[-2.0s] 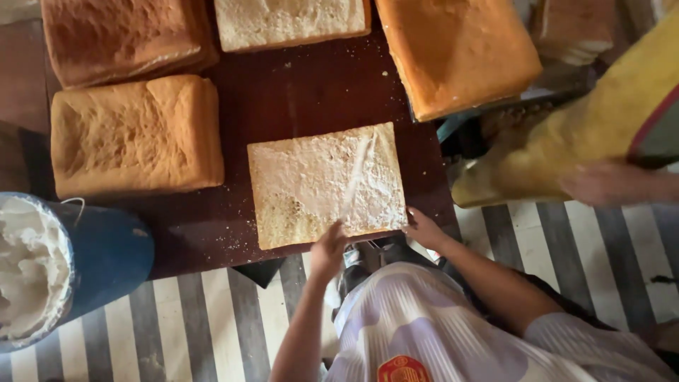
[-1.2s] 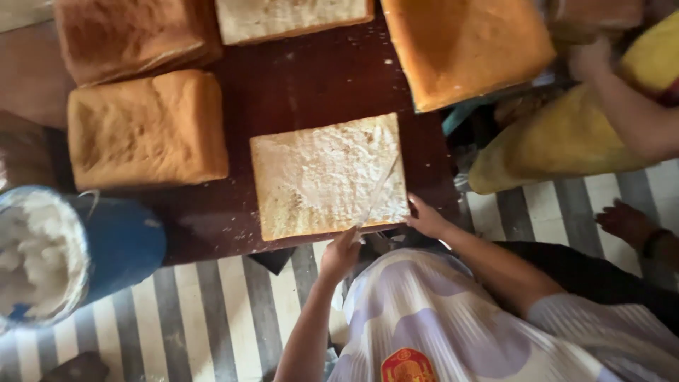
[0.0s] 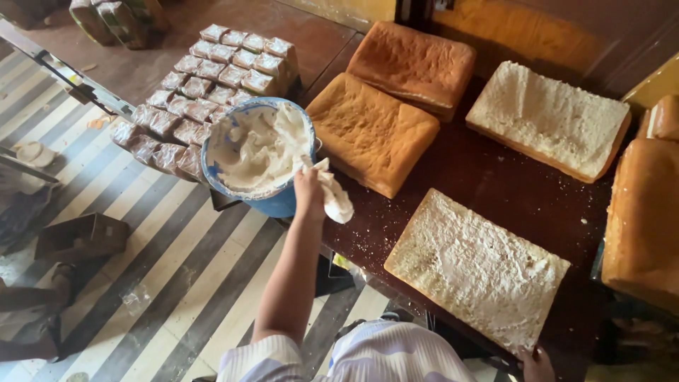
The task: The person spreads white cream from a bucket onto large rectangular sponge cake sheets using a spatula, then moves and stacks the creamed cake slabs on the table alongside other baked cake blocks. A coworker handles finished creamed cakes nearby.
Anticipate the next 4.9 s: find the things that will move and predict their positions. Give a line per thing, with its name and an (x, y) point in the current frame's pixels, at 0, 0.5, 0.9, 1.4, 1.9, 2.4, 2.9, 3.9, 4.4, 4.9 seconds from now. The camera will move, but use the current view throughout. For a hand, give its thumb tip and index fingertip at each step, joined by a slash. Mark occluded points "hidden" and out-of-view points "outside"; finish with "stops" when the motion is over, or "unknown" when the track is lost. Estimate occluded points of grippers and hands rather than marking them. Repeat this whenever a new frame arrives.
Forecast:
long metal spatula with cloth-wrapped handle: (300, 154) (297, 155) (268, 162) (273, 163) (292, 183) (295, 170) (308, 164) (378, 233) (375, 263) (399, 274)
left hand: (314, 167)/(316, 163) (299, 168)/(309, 162) (281, 188)/(287, 183) (274, 186)/(280, 181) (274, 230)/(287, 217) (283, 210)/(294, 201) (302, 201)/(314, 197) (340, 266)/(346, 251) (325, 283)/(347, 272) (350, 283)/(376, 277)
right hand: (519, 343)/(522, 342) (522, 342)/(526, 340) (521, 342)/(528, 340) (521, 344)/(526, 345) (522, 340)/(523, 339) (516, 339)/(517, 335) (513, 337)/(512, 334) (507, 340)/(511, 335) (507, 334)/(513, 328) (511, 334)/(517, 328)

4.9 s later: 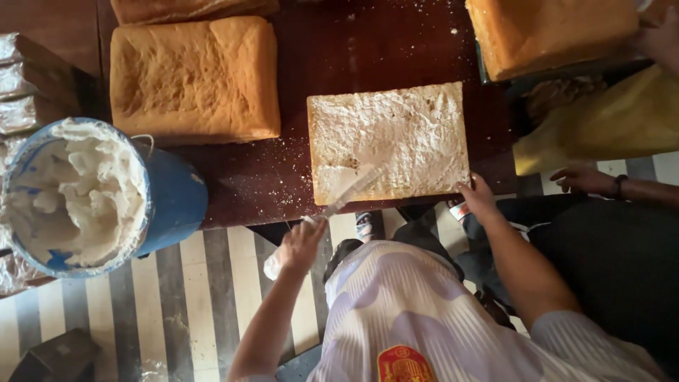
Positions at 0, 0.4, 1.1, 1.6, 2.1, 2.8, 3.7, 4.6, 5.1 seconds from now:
long metal spatula with cloth-wrapped handle: (342, 201) (285, 174) (300, 170) (333, 181) (340, 180) (336, 181) (327, 187) (390, 205) (414, 214)
left hand: (306, 239)/(324, 218) (266, 214)/(275, 194) (285, 208)/(291, 187) (323, 225)/(318, 208) (329, 225)/(326, 207) (328, 225)/(324, 207) (319, 236)/(312, 220) (359, 263)/(358, 244) (390, 256)/(389, 240)

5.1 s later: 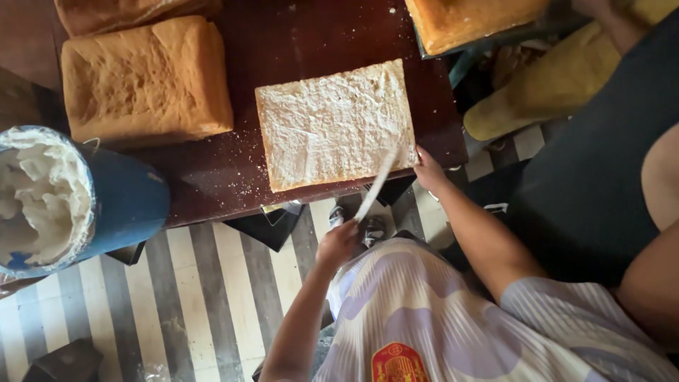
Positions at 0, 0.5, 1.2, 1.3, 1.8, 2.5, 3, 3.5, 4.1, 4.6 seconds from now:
long metal spatula with cloth-wrapped handle: (371, 194) (333, 174) (382, 146) (385, 151) (254, 211) (248, 155) (69, 185) (66, 232) (106, 206) (361, 125)
left hand: (351, 237)/(350, 222) (333, 212)/(330, 200) (369, 188)/(369, 175) (370, 189)/(368, 174) (248, 267)/(251, 245) (233, 194)/(239, 170) (126, 247)/(106, 237) (85, 270)/(86, 256) (127, 275)/(137, 257) (334, 154)/(336, 144)
right hand: (411, 163)/(410, 145) (409, 164)/(410, 149) (410, 167)/(408, 154) (410, 167)/(411, 154) (407, 163)/(407, 151) (415, 162)/(420, 149) (431, 163)/(442, 150) (433, 171)/(439, 162) (430, 185)/(434, 171) (432, 240)/(443, 224)

